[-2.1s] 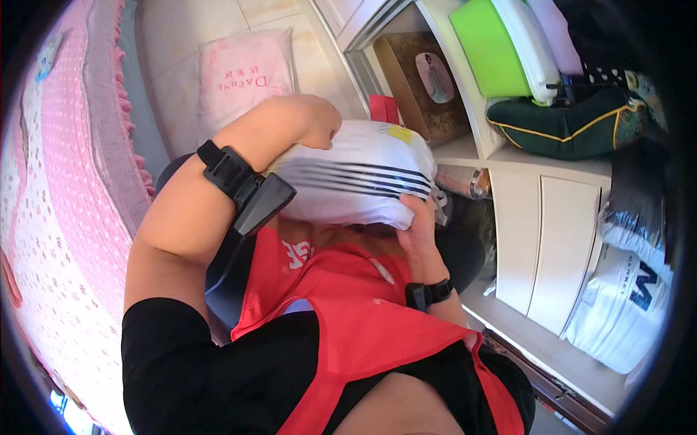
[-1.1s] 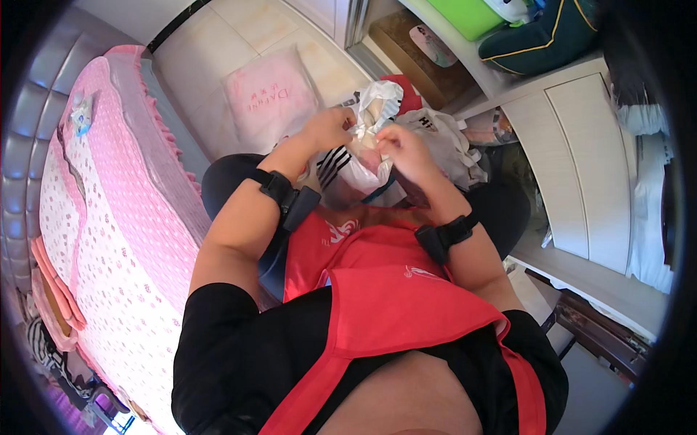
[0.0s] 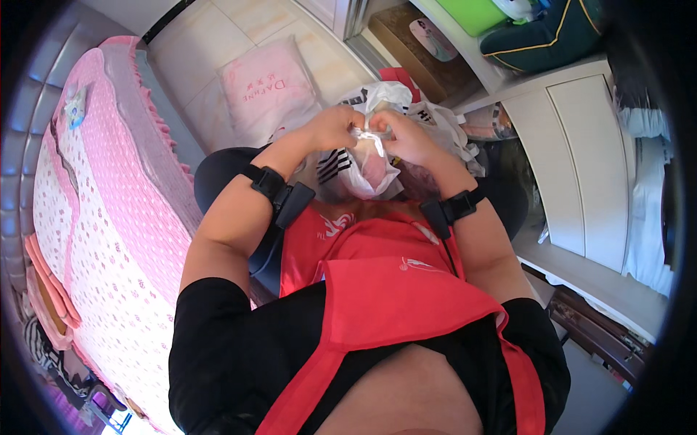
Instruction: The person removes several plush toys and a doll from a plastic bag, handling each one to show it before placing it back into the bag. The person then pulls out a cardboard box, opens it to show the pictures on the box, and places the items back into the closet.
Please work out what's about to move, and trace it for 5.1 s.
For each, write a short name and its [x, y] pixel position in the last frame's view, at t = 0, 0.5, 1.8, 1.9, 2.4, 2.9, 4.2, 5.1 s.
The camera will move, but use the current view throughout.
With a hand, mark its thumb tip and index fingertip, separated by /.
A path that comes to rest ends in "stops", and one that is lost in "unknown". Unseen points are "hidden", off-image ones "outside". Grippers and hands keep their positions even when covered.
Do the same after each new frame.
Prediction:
white plastic bag with black stripes: [359, 152] [360, 158] [361, 139] [363, 142] [367, 146] [354, 150] [352, 138] [353, 139]
doll in blue knit dress with red boots: [370, 163] [370, 163] [370, 163] [370, 163] [363, 132] [398, 147] [331, 111] [326, 134]
left hand: [352, 141]/[356, 131] [355, 148]/[359, 136] [310, 76]/[309, 74] [304, 74]/[307, 77] [348, 72]/[363, 51] [333, 62]/[341, 50] [305, 99]/[310, 84] [323, 101]/[310, 98]
right hand: [378, 138]/[375, 122] [383, 149]/[383, 144] [403, 162]/[399, 151] [426, 180]/[423, 166] [359, 146]/[369, 130] [419, 151]/[412, 134] [376, 161]/[379, 133] [373, 111]/[381, 94]

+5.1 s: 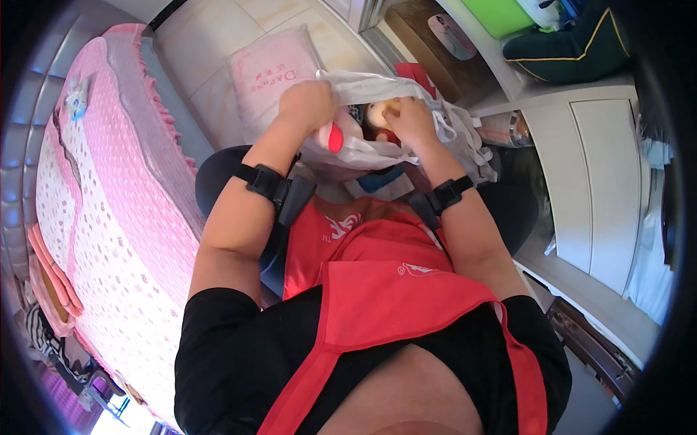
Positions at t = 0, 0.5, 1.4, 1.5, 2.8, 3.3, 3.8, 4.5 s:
white plastic bag with black stripes: [365, 136] [367, 140] [379, 166] [379, 166] [359, 161] [358, 166] stops
monkey plush toy in red shirt: [383, 117] [389, 113] [380, 85] [378, 84] [381, 113] [384, 127] [389, 132] [389, 133]
doll in blue knit dress with red boots: [338, 130] [334, 121] [345, 174] stops
left hand: [336, 96]/[323, 91] [331, 67]/[326, 63] [376, 106]/[379, 82] [375, 105]/[378, 80] [360, 64]/[371, 66] [371, 72]/[379, 66] [382, 75]/[392, 60] [380, 69]/[385, 67]
right hand: [388, 107]/[396, 91] [408, 126]/[410, 119] [427, 63]/[421, 48] [423, 63]/[418, 47] [385, 127]/[397, 81] [387, 89]/[391, 73] [392, 68]/[392, 69] [393, 71]/[396, 67]

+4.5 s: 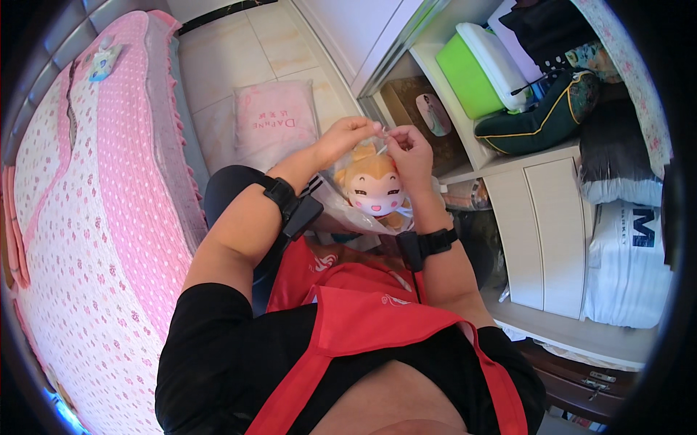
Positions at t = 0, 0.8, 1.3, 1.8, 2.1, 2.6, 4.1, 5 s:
white plastic bag with black stripes: [348, 212] [346, 214] [363, 191] [371, 193] [372, 191] [371, 193] [369, 195] [353, 198]
monkey plush toy in red shirt: [374, 187] [370, 189] [440, 164] [536, 165] [537, 163] [545, 159] [543, 178] [432, 165]
left hand: [380, 133]/[382, 132] [373, 129]/[373, 138] [378, 131]/[379, 130] [379, 138]/[382, 136] [378, 137]/[381, 136] [378, 139]/[382, 137] [370, 145]/[377, 143] [344, 148]/[364, 141]
right hand: [388, 137]/[390, 133] [378, 142]/[383, 136] [507, 142]/[514, 142] [606, 139]/[605, 138] [612, 143]/[612, 138] [615, 148]/[617, 140] [607, 159]/[610, 153] [511, 136]/[515, 129]

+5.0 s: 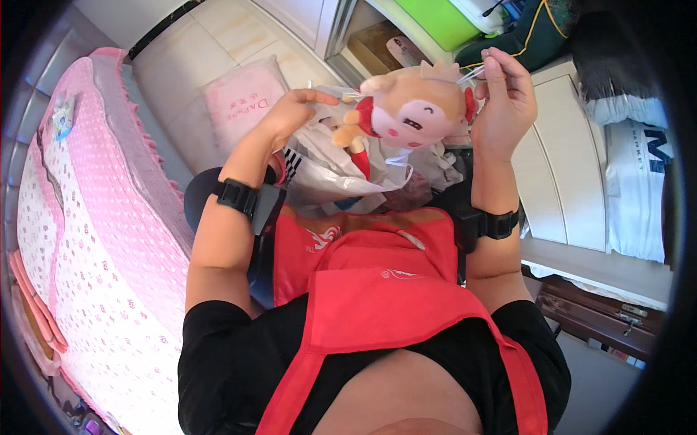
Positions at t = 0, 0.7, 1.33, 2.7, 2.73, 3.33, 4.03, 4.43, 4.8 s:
white plastic bag with black stripes: [338, 163] [339, 149] [342, 168] [351, 169] [351, 169] [333, 169] [355, 161] [374, 150] [367, 156]
monkey plush toy in red shirt: [408, 109] [433, 117] [334, 82] [321, 68] [321, 65] [344, 67] [315, 57] [300, 78] [314, 100]
doll in blue knit dress with red boots: [351, 147] [351, 147] [351, 147] [358, 152] [356, 155] [363, 163] [397, 124] [419, 140] [397, 173]
left hand: [314, 115]/[335, 101] [303, 118]/[330, 97] [343, 103]/[332, 78] [297, 57]/[313, 61] [293, 54]/[312, 58] [308, 60]/[326, 61] [282, 50]/[299, 51] [265, 78]/[270, 78] [298, 145]/[295, 131]
right hand: [490, 58]/[493, 50] [491, 89]/[491, 82] [358, 34]/[363, 8] [371, 152]/[362, 147] [368, 158]/[359, 155] [338, 136]/[335, 134] [404, 133]/[411, 126] [420, 145]/[425, 143] [390, 173]/[395, 164]

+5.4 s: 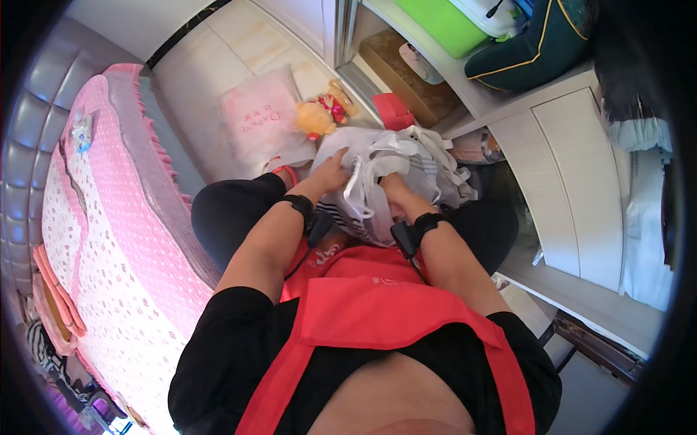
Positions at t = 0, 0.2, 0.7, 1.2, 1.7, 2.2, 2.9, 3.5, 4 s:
white plastic bag with black stripes: [370, 179] [364, 182] [363, 169] [366, 177] [365, 178] [358, 156] [365, 182] [366, 172] [377, 185]
doll in blue knit dress with red boots: hidden hidden hidden [380, 181] [391, 161] [386, 145] [361, 142] [303, 135] [321, 139]
left hand: [355, 172]/[351, 149] [333, 185]/[332, 166] [388, 205]/[396, 196] [333, 216]/[337, 213] [327, 217]/[328, 200] [354, 191]/[352, 165] [348, 145]/[333, 109] [270, 142]/[262, 118] [296, 147]/[289, 121]
right hand: [370, 183]/[373, 179] [373, 180]/[376, 170] [369, 191]/[375, 182] [397, 153]/[388, 139] [427, 139]/[417, 133] [429, 126]/[415, 120] [413, 137]/[409, 131] [424, 153]/[419, 135] [383, 158]/[379, 142]

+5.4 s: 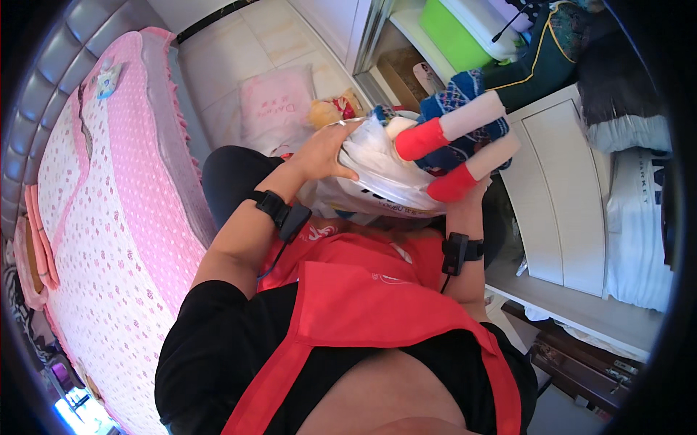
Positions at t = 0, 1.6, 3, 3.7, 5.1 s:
white plastic bag with black stripes: [354, 190] [340, 210] stops
doll in blue knit dress with red boots: [452, 130] [468, 96] [392, 183] [373, 215] [460, 195]
translucent plastic bag: [376, 152] [386, 98] [346, 166] [342, 176] [371, 156]
left hand: [356, 174]/[366, 118] [331, 108]/[334, 81] [363, 181]/[355, 157] [351, 180]/[354, 175] [267, 103]/[268, 108]
right hand: [480, 143]/[469, 130] [487, 110]/[479, 94] [373, 208]/[377, 204] [356, 203]/[375, 184] [481, 214]/[489, 188]

